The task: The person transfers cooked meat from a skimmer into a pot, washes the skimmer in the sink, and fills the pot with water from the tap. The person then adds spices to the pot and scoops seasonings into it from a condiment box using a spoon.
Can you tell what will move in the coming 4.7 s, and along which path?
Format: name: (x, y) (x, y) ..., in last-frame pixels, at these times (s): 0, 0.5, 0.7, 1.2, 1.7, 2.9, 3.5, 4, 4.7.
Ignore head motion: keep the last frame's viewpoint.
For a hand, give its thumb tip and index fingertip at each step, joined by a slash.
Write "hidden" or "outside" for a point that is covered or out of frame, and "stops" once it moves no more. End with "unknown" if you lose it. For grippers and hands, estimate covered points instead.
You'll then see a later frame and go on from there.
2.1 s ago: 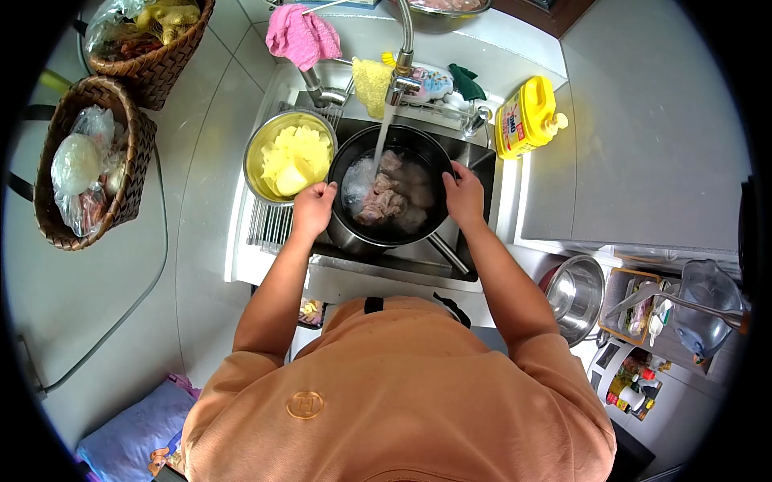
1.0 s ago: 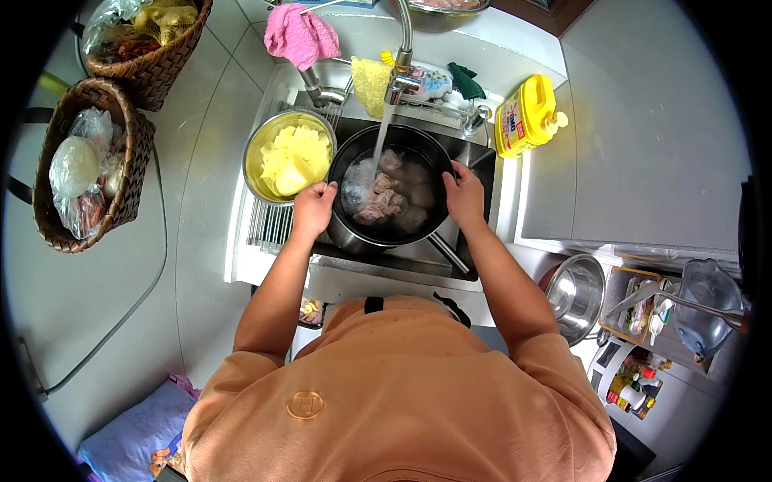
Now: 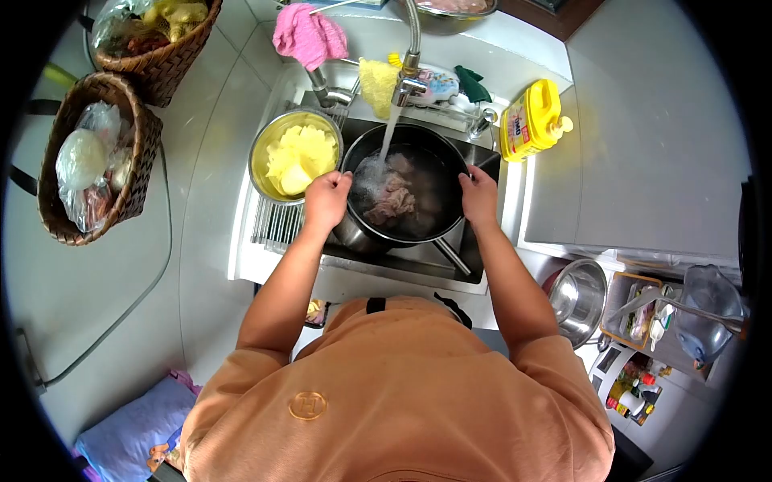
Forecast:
right hand: (461, 175)/(464, 167) (461, 166)/(463, 157) (459, 165)/(462, 157) (457, 172)/(460, 163) (457, 172)/(460, 163) (456, 172)/(461, 162) (456, 172)/(461, 163) (457, 172)/(461, 163) (463, 156)/(467, 146)

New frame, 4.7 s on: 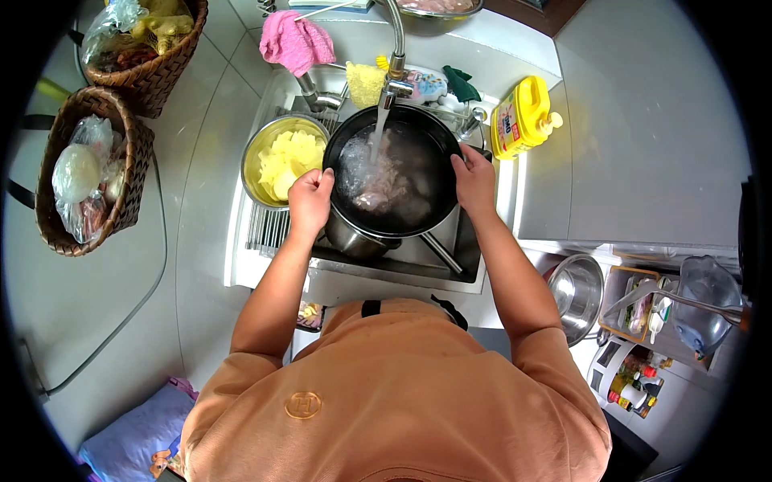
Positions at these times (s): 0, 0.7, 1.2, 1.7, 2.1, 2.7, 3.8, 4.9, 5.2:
black pot with meat: (392, 171) (388, 179) (388, 179) (388, 181) (397, 191) (486, 292) (506, 304) stops
right hand: (452, 156)/(456, 146) (447, 164)/(450, 154) (447, 165)/(449, 155) (446, 166)/(450, 156) (460, 183)/(465, 173) (530, 312)/(535, 305) (420, 218)/(420, 215) (464, 197)/(472, 186) (559, 352)/(564, 350)

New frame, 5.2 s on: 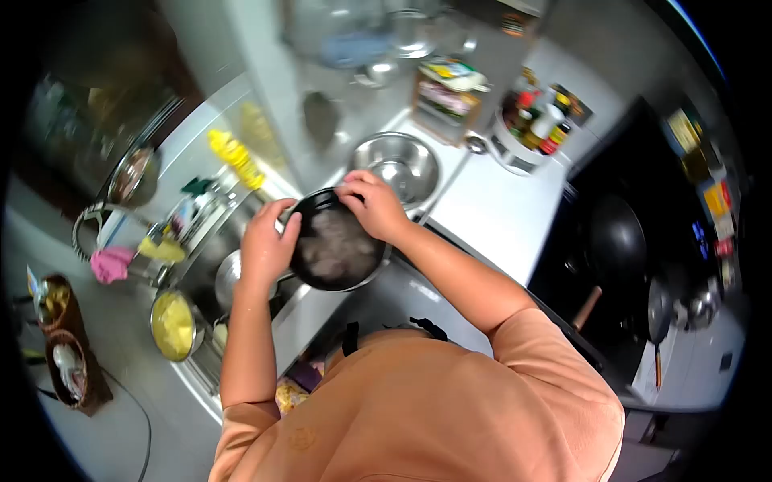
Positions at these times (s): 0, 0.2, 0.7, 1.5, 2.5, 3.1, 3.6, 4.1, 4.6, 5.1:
triangular spice box of bay leaves: hidden hidden hidden (522, 164) (530, 186) (469, 199) (365, 250) (322, 247) (327, 241) (289, 252)
left hand: (296, 219)/(291, 206) (454, 225)/(453, 209) (508, 202)/(504, 194) (510, 162)/(507, 161) (520, 183)/(513, 189) (458, 216)/(445, 209) (364, 275)/(348, 268) (311, 270)/(312, 264) (311, 263)/(315, 258) (279, 275)/(280, 271)
right hand: (345, 203)/(348, 197) (474, 227)/(479, 204) (546, 214)/(545, 210) (530, 163)/(525, 167) (533, 192)/(530, 197) (486, 194)/(485, 182) (382, 248)/(372, 239) (335, 243)/(328, 240) (331, 228)/(329, 224) (348, 214)/(349, 211)

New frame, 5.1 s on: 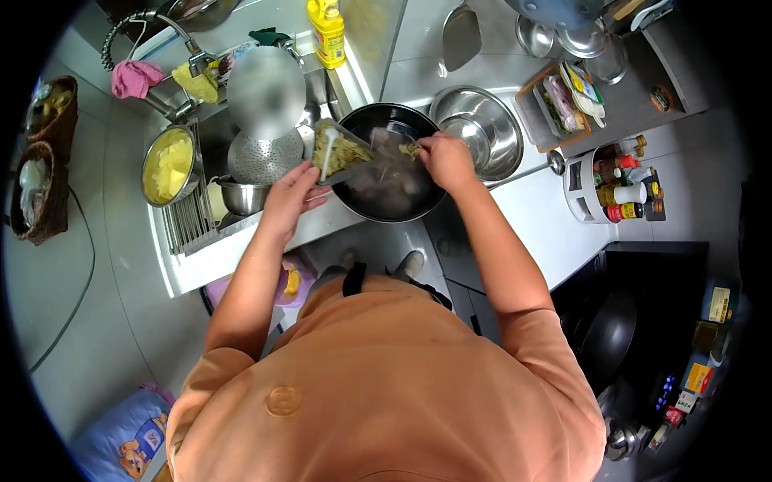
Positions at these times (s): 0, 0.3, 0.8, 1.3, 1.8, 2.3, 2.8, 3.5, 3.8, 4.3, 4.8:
triangular spice box of bay leaves: (338, 151) (325, 148) (337, 145) (353, 145) (484, 144) (591, 220) (582, 222) (585, 213) (585, 213) (584, 213) hidden
left hand: (314, 169)/(316, 164) (298, 166)/(303, 161) (309, 163)/(310, 158) (322, 161)/(323, 154) (461, 151)/(454, 143) (582, 219)/(573, 209) (584, 193)/(581, 180) (588, 196)/(590, 188) (596, 203)/(602, 197) (593, 204)/(604, 201) (591, 199)/(602, 198)
right hand: (421, 148)/(423, 146) (419, 143)/(426, 145) (422, 148)/(424, 149) (415, 149)/(413, 142) (518, 173)/(505, 168) (593, 233)/(585, 236) (585, 229)/(579, 232) (584, 218)/(581, 217) (585, 220)/(579, 218) (589, 218)/(580, 213) (591, 224)/(587, 224)

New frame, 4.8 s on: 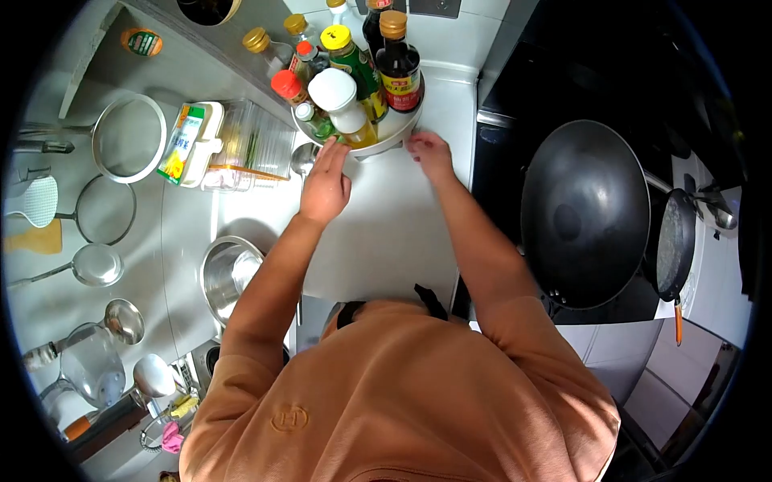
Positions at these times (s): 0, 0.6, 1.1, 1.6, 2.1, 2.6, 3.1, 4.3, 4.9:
triangular spice box of peppercorns: hidden (389, 151) (389, 162) (398, 185) (290, 286) (225, 390) (229, 411) (228, 397) (227, 395)
small white peppercorn spoon: hidden hidden (398, 154) (402, 182) (289, 280) (223, 387) (224, 411) (211, 412) (221, 396)
left hand: (340, 174)/(347, 147) (329, 183)/(333, 156) (349, 186)/(356, 153) (361, 206)/(346, 186) (286, 314)/(276, 287) (237, 402)/(228, 387) (237, 424)/(229, 409) (233, 412)/(229, 398) (231, 410)/(229, 395)
right hand: (411, 137)/(410, 141) (407, 135)/(403, 139) (406, 167)/(403, 170) (411, 191)/(408, 200) (309, 284)/(316, 289) (223, 387)/(221, 383) (223, 409)/(226, 405) (215, 406)/(207, 408) (222, 396)/(222, 393)

